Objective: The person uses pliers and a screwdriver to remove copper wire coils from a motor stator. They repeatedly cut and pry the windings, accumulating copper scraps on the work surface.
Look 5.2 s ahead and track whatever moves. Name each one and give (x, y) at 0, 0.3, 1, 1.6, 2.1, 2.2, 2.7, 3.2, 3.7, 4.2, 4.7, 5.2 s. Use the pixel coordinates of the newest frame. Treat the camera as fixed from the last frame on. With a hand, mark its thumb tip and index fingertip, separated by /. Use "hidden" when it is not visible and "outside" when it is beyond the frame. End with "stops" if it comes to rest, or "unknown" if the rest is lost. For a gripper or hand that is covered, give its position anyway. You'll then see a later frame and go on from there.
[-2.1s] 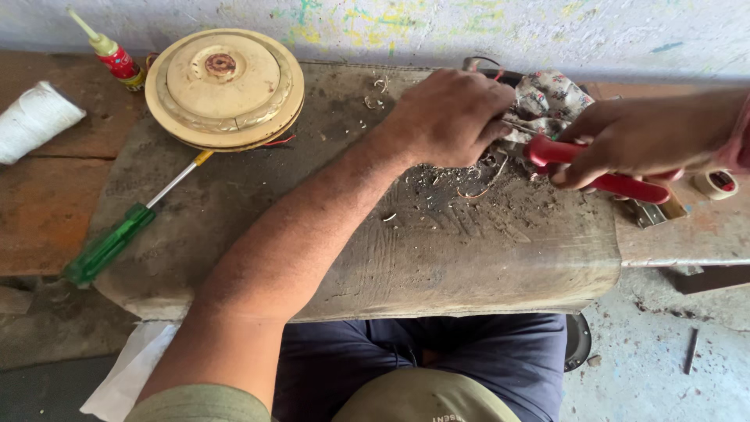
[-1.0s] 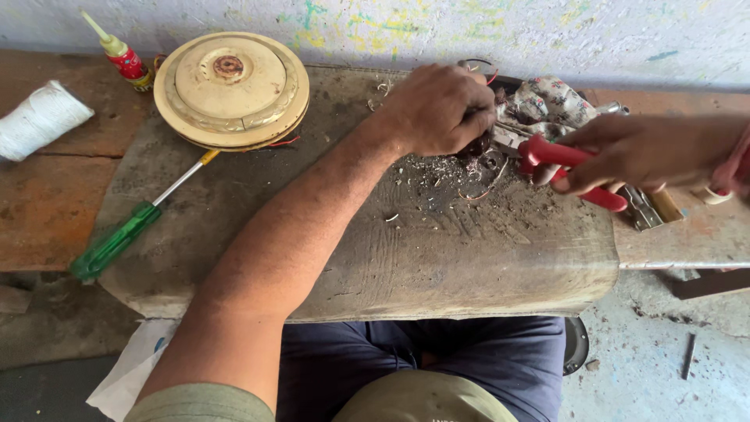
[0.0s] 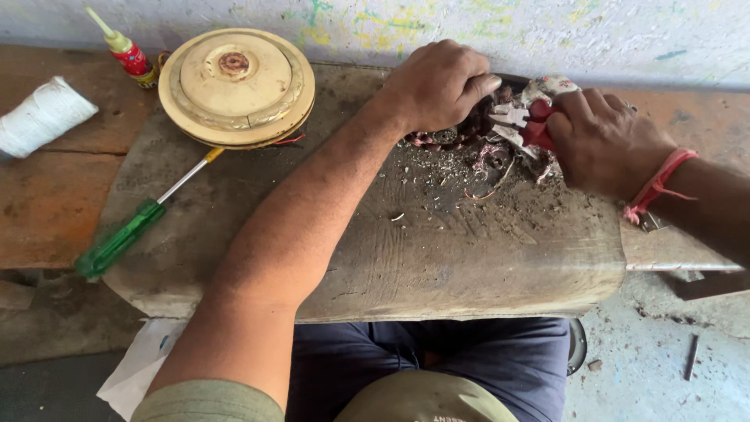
red-handled pliers: (533, 124) (544, 150) (533, 145) (533, 116) (555, 113) (568, 146) (557, 190) (560, 182) (554, 204) (552, 146) (539, 128) (561, 161)
motor stator with copper windings: (459, 122) (472, 136) (469, 131) (458, 122) (448, 118) (450, 121) (482, 136) (487, 143) (491, 144) (460, 124) (460, 117) (472, 132)
left hand: (495, 83)/(469, 100) (501, 109)/(478, 116) (506, 99)/(476, 107) (494, 87)/(472, 95) (483, 96)/(472, 80) (487, 99)/(478, 94) (504, 140)/(495, 127) (510, 149)/(495, 141) (523, 157)/(492, 132) (523, 86)/(476, 83) (511, 66)/(466, 77) (516, 125)/(480, 117)
right hand: (549, 132)/(557, 113) (549, 182)/(543, 176) (557, 177)/(559, 179) (549, 128)/(550, 99) (557, 138)/(552, 120) (574, 190)/(571, 188) (581, 216)/(569, 205) (586, 206)/(561, 201) (557, 242)/(561, 226) (565, 179)/(566, 159) (543, 138)/(564, 107) (575, 193)/(570, 175)

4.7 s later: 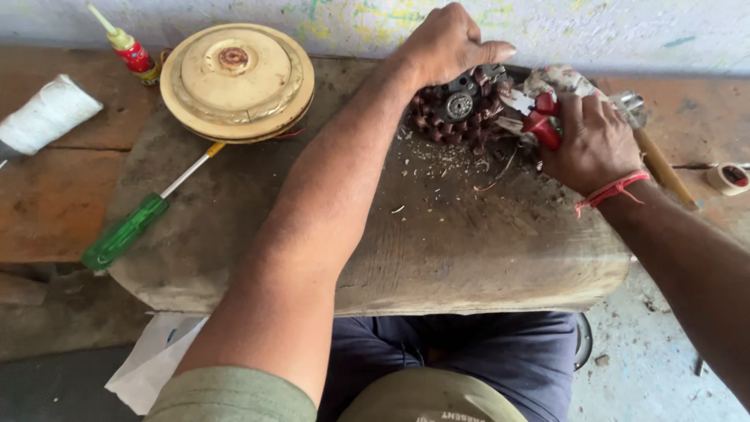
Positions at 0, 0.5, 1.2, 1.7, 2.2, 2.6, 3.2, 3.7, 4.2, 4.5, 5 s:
red-handled pliers: (539, 117) (562, 151) (555, 168) (526, 139) (572, 148) (573, 140) (670, 117) (544, 161) (543, 146) (537, 149) (536, 142)
motor stator with copper windings: (458, 108) (469, 123) (481, 129) (447, 113) (440, 105) (437, 102) (446, 118) (446, 120) (446, 121) (449, 121) (451, 124)
left hand: (509, 54)/(463, 66) (514, 115)/(478, 107) (523, 129)/(479, 115) (492, 59)/(452, 74) (468, 51)/(455, 57) (464, 46)/(457, 48) (488, 88)/(482, 85) (485, 89)/(476, 87) (487, 90)/(477, 87) (493, 92)/(479, 92) (492, 102)/(473, 98)
right hand: (544, 128)/(565, 95) (576, 183)/(572, 165) (564, 174)/(566, 195) (525, 156)/(528, 140) (568, 159)/(581, 155) (574, 161)/(581, 139) (655, 110)/(662, 89) (533, 193)/(567, 193) (535, 184)/(557, 178) (530, 184)/(556, 179) (543, 177)/(547, 156)

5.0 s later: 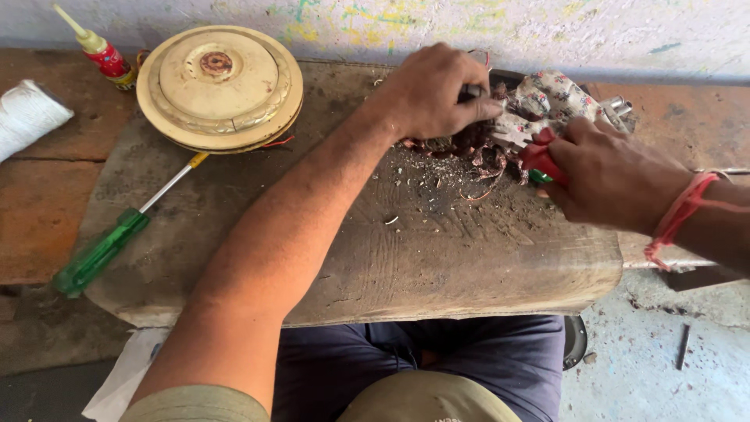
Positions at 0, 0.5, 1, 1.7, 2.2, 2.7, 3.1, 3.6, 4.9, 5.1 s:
red-handled pliers: (539, 152) (547, 158) (557, 154) (521, 127) (540, 150) (527, 128) (536, 119) (544, 185) (557, 133) (557, 133)
motor stator with copper windings: (455, 134) (453, 136) (474, 143) (438, 125) (452, 135) (444, 128) (441, 126) (466, 112) (454, 105) (454, 109)
green-handled screwdriver: (538, 176) (538, 176) (538, 176) (538, 176) (538, 176) (538, 176) (538, 176) hidden (586, 166) (624, 113)
left hand: (497, 113)/(477, 107) (499, 110)/(477, 104) (509, 121)/(477, 123) (486, 86)/(462, 88) (500, 114)/(471, 108) (493, 99)/(456, 99) (487, 86)/(475, 82) (492, 94)/(478, 83) (460, 53)/(459, 62) (473, 56)/(466, 63)
right hand: (546, 188)/(550, 166) (549, 195)/(544, 164) (553, 181)/(558, 169) (529, 147)/(535, 122) (544, 183)/(547, 172) (564, 149)/(575, 117) (560, 134)/(548, 108) (542, 218)/(535, 210) (590, 170)/(604, 176) (616, 132)/(637, 127)

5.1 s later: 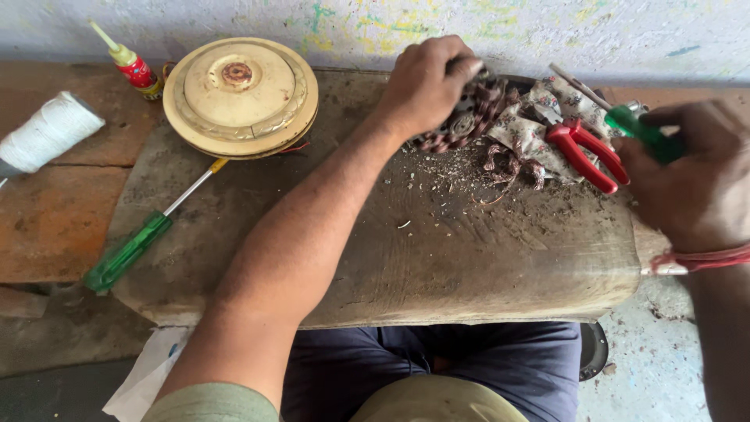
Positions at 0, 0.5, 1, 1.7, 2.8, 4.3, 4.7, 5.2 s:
green-handled screwdriver: (621, 117) (618, 65) outside outside (603, 9) (511, 55) (624, 16) (519, 78)
left hand: (479, 63)/(473, 69) (477, 65)/(471, 85) (460, 57)/(463, 81) (464, 54)/(469, 69) (466, 49)/(456, 70) (457, 38)/(457, 59) (461, 38)/(471, 46) (448, 46)/(467, 40)
right hand: (625, 135)/(646, 130) (587, 61)/(579, 76) (568, 8)/outside outside (578, 16)/(559, 9) (479, 48)/(488, 44) outside (507, 110)/(541, 106)

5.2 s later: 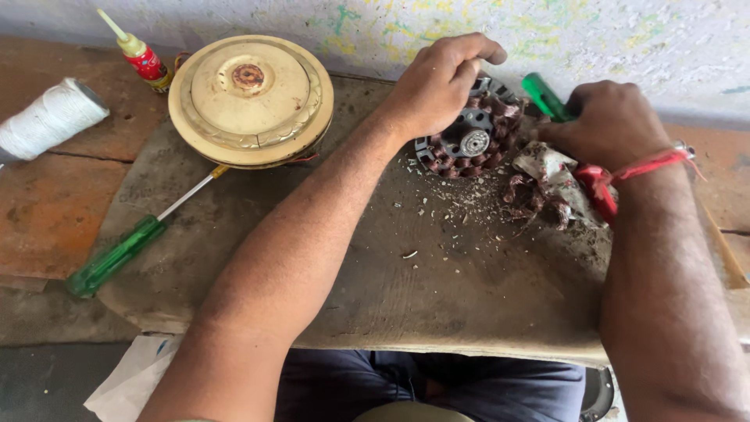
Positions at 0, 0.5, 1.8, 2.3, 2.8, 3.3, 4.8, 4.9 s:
red-handled pliers: (595, 188) (609, 182) (606, 253) (590, 265) (596, 264) (588, 251) (548, 234) (553, 243)
motor stator with copper windings: (470, 134) (469, 134) (488, 166) (494, 176) (503, 180) (502, 176) (476, 168) (477, 169)
green-handled screwdriver: (551, 103) (525, 163) stops
left hand: (476, 62)/(498, 58) (507, 69)/(492, 87) (532, 172)/(514, 152) (531, 189)/(511, 167) (536, 201)/(516, 175) (533, 196)/(524, 178) (522, 165)/(511, 143) (525, 164)/(511, 145)
right hand: (533, 136)/(572, 135) (590, 176)/(631, 182) (600, 255)/(587, 237) (606, 273)/(601, 252) (653, 278)/(627, 261) (652, 253)/(615, 233) (588, 228)/(584, 210) (583, 247)/(572, 230)

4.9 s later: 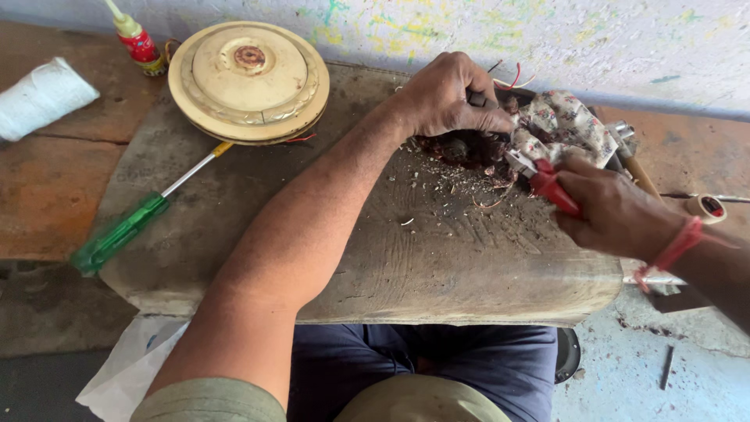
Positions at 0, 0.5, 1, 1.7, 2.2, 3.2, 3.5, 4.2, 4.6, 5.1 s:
red-handled pliers: (546, 181) (568, 183) (545, 166) (528, 137) (552, 184) (547, 158) (540, 146) (538, 174) (545, 185) (550, 188)
motor stator with copper windings: (465, 141) (472, 146) (467, 130) (459, 122) (472, 141) (473, 133) (467, 128) (474, 137) (475, 135) (475, 143)
left hand: (507, 132)/(491, 119) (515, 151)/(490, 135) (497, 97)/(491, 94) (496, 78)/(459, 83) (513, 131)/(480, 115) (526, 93)/(484, 97) (519, 93)/(478, 93) (515, 111)/(478, 103) (516, 117)/(495, 97) (513, 126)/(489, 107)
right hand: (552, 206)/(542, 193) (597, 199)/(583, 190) (532, 206)/(557, 196) (532, 153)/(541, 136) (556, 217)/(554, 199) (549, 191)/(550, 169) (544, 166)/(554, 145) (532, 205)/(551, 201) (559, 223)/(562, 223) (579, 218)/(558, 204)

